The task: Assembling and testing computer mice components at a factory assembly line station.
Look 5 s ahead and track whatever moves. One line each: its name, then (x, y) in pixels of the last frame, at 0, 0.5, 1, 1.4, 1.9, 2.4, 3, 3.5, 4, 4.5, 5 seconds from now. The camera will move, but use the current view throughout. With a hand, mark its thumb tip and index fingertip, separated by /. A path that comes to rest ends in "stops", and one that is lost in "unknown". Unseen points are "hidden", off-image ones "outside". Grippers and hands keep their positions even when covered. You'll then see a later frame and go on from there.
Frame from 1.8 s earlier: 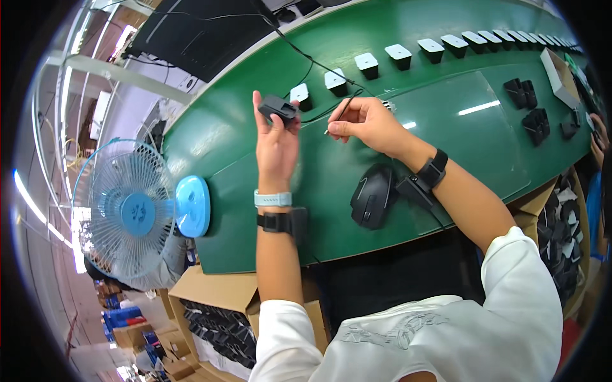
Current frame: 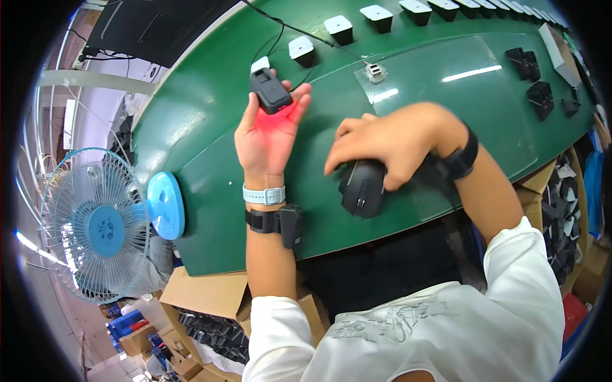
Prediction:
black wireless mouse: (363, 186) (320, 73) (310, 72) (311, 121) (347, 173) stops
black USB cable: (269, 46) (262, 39) (256, 46) (246, 49) (314, 75) (339, 66) (341, 54) (328, 70) (343, 62) (331, 71) (349, 72)
black mouse charging dock: (271, 91) (294, 93) (295, 104) (268, 99) (289, 121) (311, 108) (209, 145) (170, 161) stops
black mouse charging dock: (260, 67) (260, 67) (260, 67) (260, 67) (260, 67) (260, 67) (260, 67) (260, 67) (255, 113) (288, 131) (293, 133)
left hand: (247, 95)/(271, 78) (295, 102)/(282, 76) (304, 121)/(283, 82) (266, 109)/(267, 87) (315, 116)/(300, 106) (325, 101)/(313, 97) (219, 141)/(212, 143) (216, 97)/(193, 99) (258, 96)/(255, 93) (322, 127)/(309, 111) (331, 120)/(319, 111)
right hand: (382, 175)/(333, 166) (328, 81)/(314, 42) (315, 107)/(307, 47) (334, 137)/(303, 104) (316, 127)/(314, 105) (310, 96)/(317, 91) (316, 81)/(322, 84) (309, 116)/(315, 110) (312, 97)/(312, 93) (308, 108)/(309, 102) (324, 100)/(324, 94)

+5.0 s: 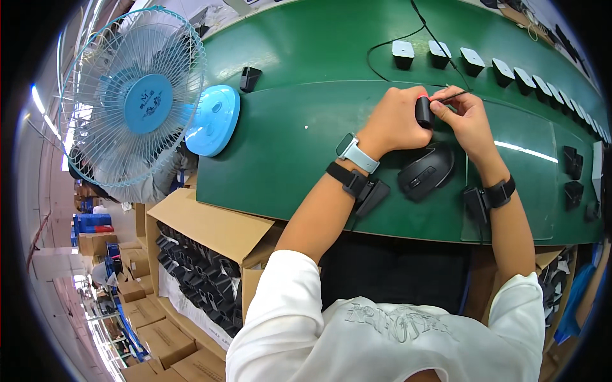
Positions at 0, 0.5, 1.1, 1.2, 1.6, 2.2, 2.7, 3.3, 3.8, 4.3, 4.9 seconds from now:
black wireless mouse: (427, 172) (435, 99) (443, 83) (437, 104) (424, 176) (424, 176) (424, 176) (424, 176) (424, 176) (424, 176) (440, 85)
black USB cable: (460, 94) (380, 26) (401, 28) (401, 31) (425, 65) (486, 83) (472, 85) (457, 83) (456, 90) (451, 89) (387, 23)
black mouse charging dock: (423, 112) (382, 67) (393, 83) (389, 69) (387, 90) (382, 64) (273, 63) stops
black mouse charging dock: (403, 54) (403, 54) (403, 54) (403, 54) (403, 54) (403, 54) (391, 50) (414, 106) (416, 111) (412, 110) (400, 72)
left hand: (426, 122)/(420, 108) (374, 62)/(386, 57) (405, 92)/(401, 63) (389, 84)/(390, 58) (399, 103)/(396, 83) (377, 69)/(374, 52) (394, 63)/(381, 42) (424, 126)/(417, 103) (424, 132)/(414, 110) (417, 126)/(411, 103) (383, 72)/(387, 55)
right hand: (431, 103)/(431, 98) (437, 128)/(430, 86) (424, 112)/(446, 61) (431, 128)/(435, 83) (423, 141)/(414, 122) (460, 79)/(456, 83) (448, 89)/(447, 95) (431, 94)/(428, 93) (428, 105)/(426, 102) (421, 105)/(420, 107) (440, 117)/(435, 74)

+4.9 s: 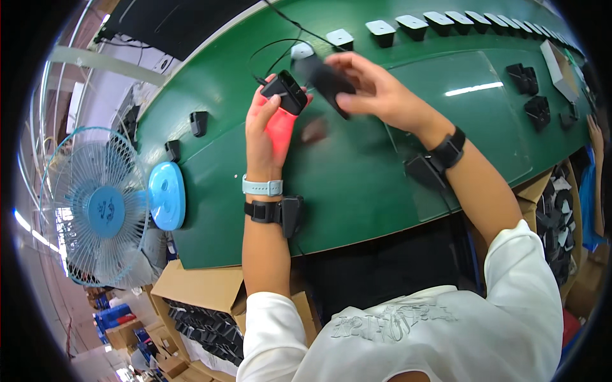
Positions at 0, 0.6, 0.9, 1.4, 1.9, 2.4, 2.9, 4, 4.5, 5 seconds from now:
black wireless mouse: (327, 84) (317, 84) (352, 182) (357, 182) (357, 182) (357, 182) (357, 182) (357, 182) (357, 182) (354, 190)
black USB cable: (262, 48) (267, 47) (254, 57) (331, 68) (370, 64) (366, 71) (346, 82) hidden (353, 74) (264, 56)
black mouse charging dock: (285, 93) (297, 101) (273, 109) (304, 109) (315, 104) (232, 153) (192, 183) stops
black mouse charging dock: (302, 52) (302, 52) (302, 52) (302, 52) (302, 52) (302, 52) (285, 56) (323, 92) (322, 122) (278, 97)
left hand: (276, 98)/(278, 77) (291, 106)/(288, 82) (289, 107)/(281, 95) (329, 116)/(315, 103) (329, 107)/(309, 99) (215, 138)/(197, 141) (303, 57)/(288, 49) (343, 108)/(316, 97) (355, 129)/(317, 101) (252, 99)/(273, 81)
right hand: (339, 117)/(322, 75) (325, 123)/(320, 67) (378, 177)/(337, 177) (337, 118)/(328, 99) (349, 73)/(351, 78) (346, 88)/(351, 91) (340, 98)/(342, 95) (324, 85)/(323, 86) (324, 110)/(327, 107) (377, 184)/(331, 182)

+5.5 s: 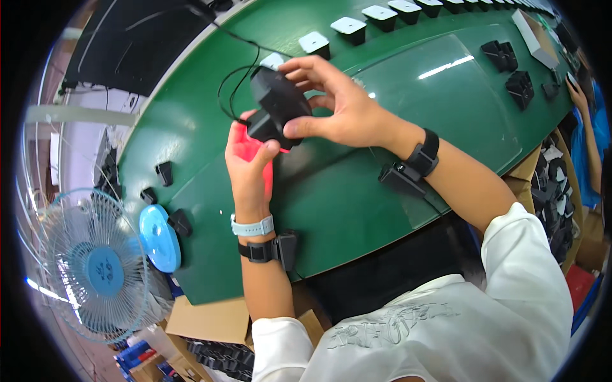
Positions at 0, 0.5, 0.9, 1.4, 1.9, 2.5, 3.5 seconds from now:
black wireless mouse: (282, 102) (321, 198) (332, 199) stops
black USB cable: (226, 79) (213, 88) (297, 99) (309, 103) (310, 105) (307, 105) (302, 109)
black mouse charging dock: (267, 128) (240, 143) (264, 153) (273, 152) (278, 153) (282, 153) (274, 156)
left hand: (279, 141)/(255, 109) (259, 141)/(243, 126) (300, 141)/(281, 134) (306, 140)/(295, 132) (297, 141)/(279, 132) (293, 142)/(277, 135) (286, 141)/(268, 138)
right hand: (289, 134)/(280, 73) (343, 194)/(303, 197) (299, 154)/(287, 129) (293, 146)/(292, 130) (284, 146)/(287, 135) (280, 147)/(286, 134) (277, 148)/(281, 132)

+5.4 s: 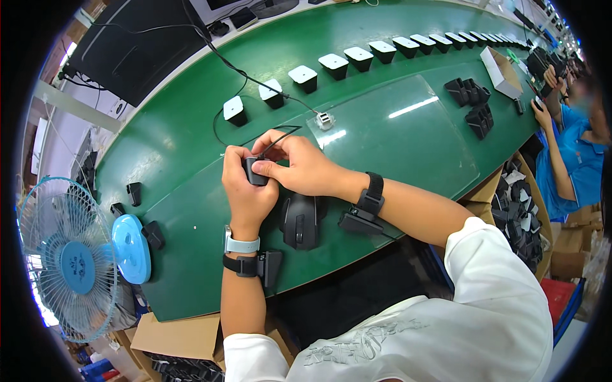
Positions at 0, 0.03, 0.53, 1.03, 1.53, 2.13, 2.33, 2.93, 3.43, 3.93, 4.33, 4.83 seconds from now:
black USB cable: (282, 137) (282, 137) (282, 136) (283, 134) (280, 135) (281, 134) (282, 133) (281, 125) (249, 141) (320, 146) stops
black mouse charging dock: (255, 171) (255, 171) (256, 171) (256, 169) (255, 170) (254, 169) (256, 169) (254, 160) (223, 165) (438, 180) hidden hidden
black mouse charging dock: (234, 111) (234, 111) (234, 111) (234, 111) (234, 111) (234, 111) (234, 111) (234, 111) (234, 111) (234, 111) (240, 107) (214, 147)
left hand: (266, 164)/(250, 161) (266, 165)/(250, 161) (266, 163)/(250, 160) (268, 164)/(253, 159) (265, 163)/(251, 157) (265, 163)/(251, 157) (265, 163)/(251, 157) (267, 153)/(251, 145) (237, 157)/(219, 148) (219, 141)/(215, 131) (243, 110)/(222, 93) (201, 128)/(200, 122)
right hand: (255, 168)/(255, 156) (255, 169)/(256, 156) (256, 167)/(259, 157) (256, 166)/(260, 155) (255, 169)/(259, 155) (255, 168)/(259, 156) (256, 168)/(260, 156) (258, 150)/(265, 144) (264, 185)/(278, 160) (427, 201)/(442, 165) (518, 227)/(525, 213) (441, 205)/(442, 196)

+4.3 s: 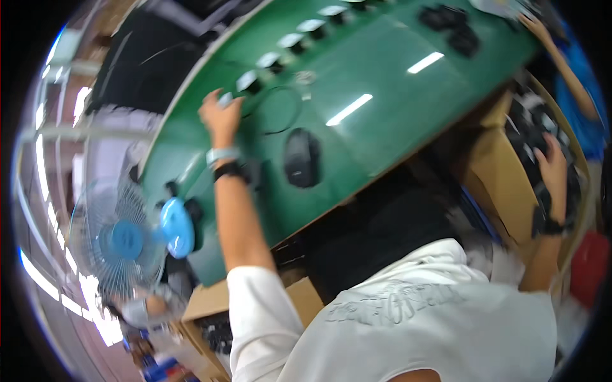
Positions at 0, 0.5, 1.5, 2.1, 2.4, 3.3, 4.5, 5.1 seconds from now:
black wireless mouse: (302, 158) (302, 158) (302, 158) (302, 158) (287, 172) (272, 158) (289, 159) (289, 159)
black USB cable: (296, 96) (296, 96) (257, 105) (200, 106) (202, 107) (200, 104) (264, 74) (260, 75)
black mouse charging dock: (226, 99) (210, 131) (241, 140) (214, 135) (213, 131) (221, 135) hidden (199, 212)
black mouse charging dock: (249, 83) (249, 83) (249, 83) (249, 83) (249, 83) (249, 83) (249, 83) (225, 120)
left hand: (237, 101)/(217, 94) (204, 124)/(202, 120) (256, 150)/(247, 139) (211, 139)/(222, 117) (206, 138)/(215, 120) (222, 145)/(216, 128) (212, 183)/(199, 187) (211, 119)/(221, 117)
right hand: (535, 148)/(540, 131) (410, 125)/(408, 115) (248, 123)/(250, 117) (282, 122)/(255, 134) (303, 153)/(269, 164) (287, 148)/(258, 153) (253, 95)/(258, 99) (247, 104)/(247, 102)

